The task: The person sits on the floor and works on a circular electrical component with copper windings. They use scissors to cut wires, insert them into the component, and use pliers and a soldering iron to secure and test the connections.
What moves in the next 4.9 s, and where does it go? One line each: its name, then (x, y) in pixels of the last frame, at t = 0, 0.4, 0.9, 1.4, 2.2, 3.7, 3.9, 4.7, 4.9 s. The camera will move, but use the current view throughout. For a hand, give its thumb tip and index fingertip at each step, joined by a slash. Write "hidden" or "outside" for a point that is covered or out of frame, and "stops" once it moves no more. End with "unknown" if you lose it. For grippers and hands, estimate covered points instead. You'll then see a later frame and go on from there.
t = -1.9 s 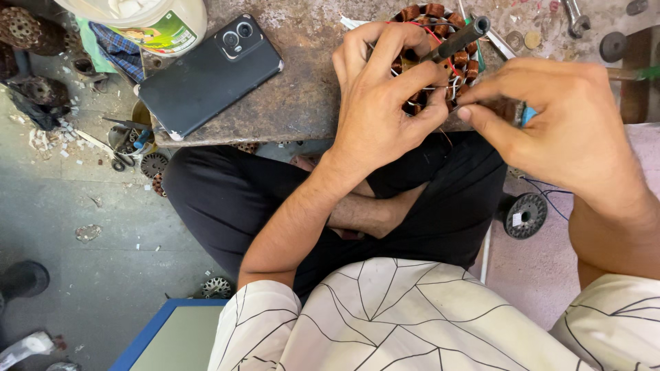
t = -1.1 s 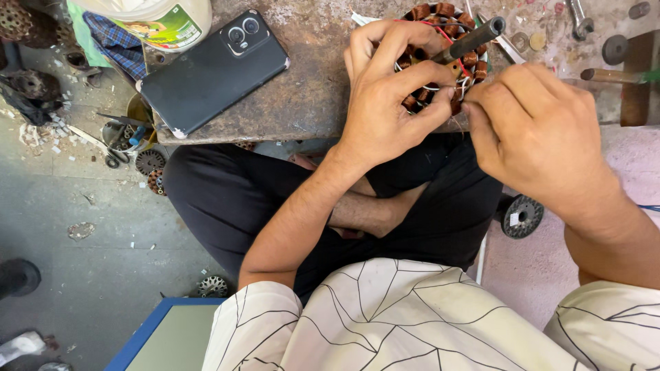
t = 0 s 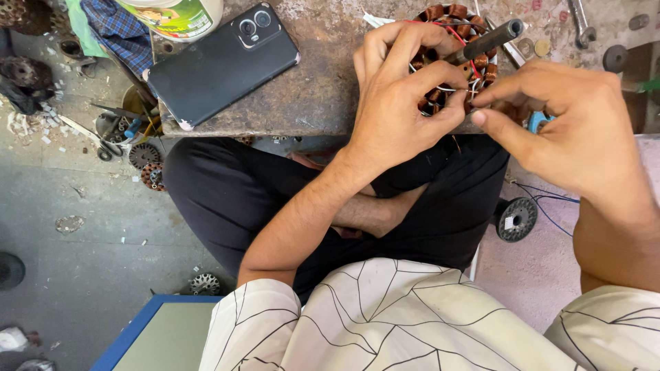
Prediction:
right hand: (485, 112)/(482, 96) (487, 74)/(492, 73) (478, 101)/(484, 94) (485, 87)/(494, 85) (488, 94)/(496, 86) (485, 102)/(493, 96) (478, 99)/(489, 97) (486, 96)/(492, 91) (495, 106)/(478, 95)

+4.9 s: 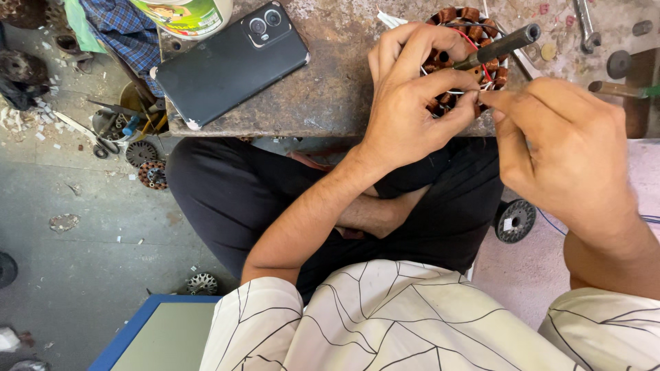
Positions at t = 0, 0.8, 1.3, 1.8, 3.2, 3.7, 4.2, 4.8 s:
right hand: (504, 110)/(487, 98) (493, 94)/(498, 87) (489, 112)/(499, 107) (496, 89)/(502, 85) (498, 80)/(505, 75) (499, 87)/(508, 80) (499, 93)/(506, 89) (500, 80)/(510, 79)

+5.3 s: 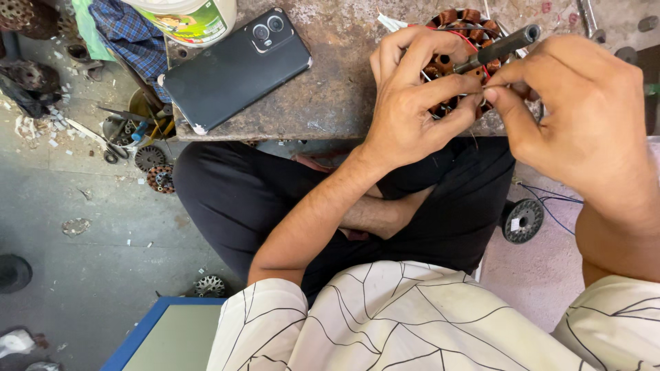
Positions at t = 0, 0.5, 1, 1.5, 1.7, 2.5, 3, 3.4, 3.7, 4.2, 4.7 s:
blue-handled scissors: (542, 106) (542, 106) (576, 98) (539, 211) (522, 196) (594, 160) (598, 56) stops
copper-wound stator with shaft and lead wires: (462, 65) (464, 66) (478, 79) (487, 84) (485, 83) (488, 84) (485, 78) (474, 76) (472, 73) (474, 78) (474, 78)
left hand: (473, 103)/(473, 89) (474, 105)/(474, 93) (479, 103)/(480, 94) (478, 108)/(485, 99) (476, 111)/(487, 99) (480, 112)/(488, 97) (476, 112)/(481, 99) (471, 113)/(476, 96) (474, 110)/(475, 100) (432, 81)/(441, 61) (421, 66)/(434, 48)
right hand: (497, 92)/(509, 88) (532, 89)/(553, 69) (559, 142)/(577, 121) (557, 261)/(491, 252) (543, 242)/(482, 246) (562, 225)/(516, 208) (549, 116)/(556, 110) (508, 103)/(504, 96) (486, 92)/(501, 88) (523, 70)/(545, 50) (542, 47)/(541, 34)

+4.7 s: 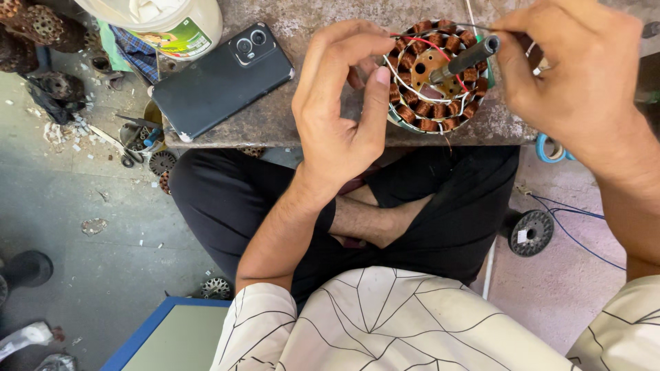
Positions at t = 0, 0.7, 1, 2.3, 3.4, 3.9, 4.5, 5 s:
copper-wound stator with shaft and lead wires: (434, 77) (434, 77) (434, 77) (445, 68) (439, 76) (439, 75) (444, 71) (445, 71)
left hand: (378, 67)/(383, 48) (383, 62)/(376, 42) (376, 52)/(372, 25) (430, 122)/(455, 96) (428, 102)/(443, 85) (429, 116)/(445, 103) (443, 125)/(457, 112) (441, 131)/(452, 120)
right hand: (511, 44)/(506, 31) (512, 97)/(505, 82) (470, 104)/(456, 78) (464, 104)/(473, 104) (480, 151)/(484, 146) (476, 131)/(465, 125) (478, 105)/(488, 105) (470, 110)/(483, 111)

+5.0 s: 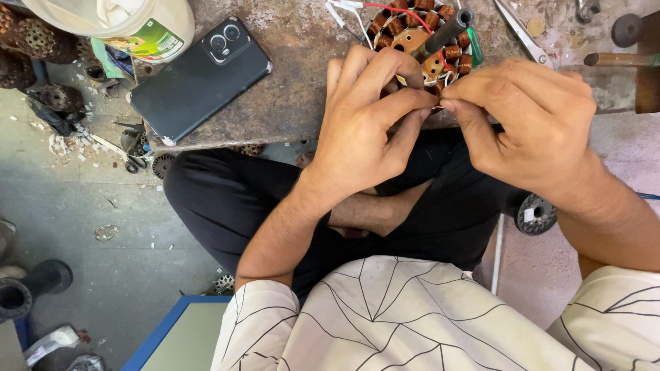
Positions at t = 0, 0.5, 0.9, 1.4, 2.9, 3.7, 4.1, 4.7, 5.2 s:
copper-wound stator with shaft and lead wires: (421, 53) (420, 53) (420, 54) (420, 53) (419, 54) (427, 64) stops
left hand: (422, 116)/(430, 104) (427, 114)/(425, 102) (428, 113)/(424, 103) (427, 112)/(423, 101) (429, 114)/(425, 106) (435, 117)/(431, 105) stops
right hand: (448, 91)/(459, 93) (452, 84)/(461, 82) (452, 109)/(454, 106) (465, 122)/(454, 103) (458, 88)/(463, 83) (456, 118)/(463, 112) (463, 104)/(470, 99) (454, 114)/(467, 113) (458, 118)/(467, 117)

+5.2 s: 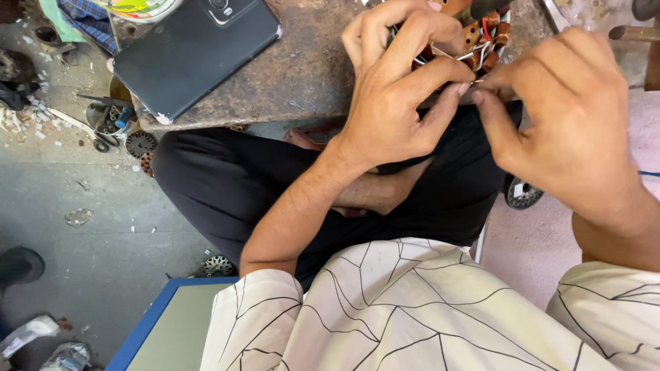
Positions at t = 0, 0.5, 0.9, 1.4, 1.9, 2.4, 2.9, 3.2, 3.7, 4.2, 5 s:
copper-wound stator with shaft and lead wires: (457, 29) (450, 25) (451, 24) (451, 25) (452, 22) (450, 23) (451, 22) (455, 16) (453, 13) (453, 14) (459, 13)
right hand: (486, 92)/(500, 90) (486, 92)/(497, 88) (504, 74)/(513, 74) (498, 70)/(509, 70) (500, 74)/(512, 72) (491, 92)/(505, 83) (493, 96)/(507, 87) (487, 88)/(499, 86) (483, 94)/(496, 86) (487, 92)/(500, 84) (491, 76)/(504, 67)

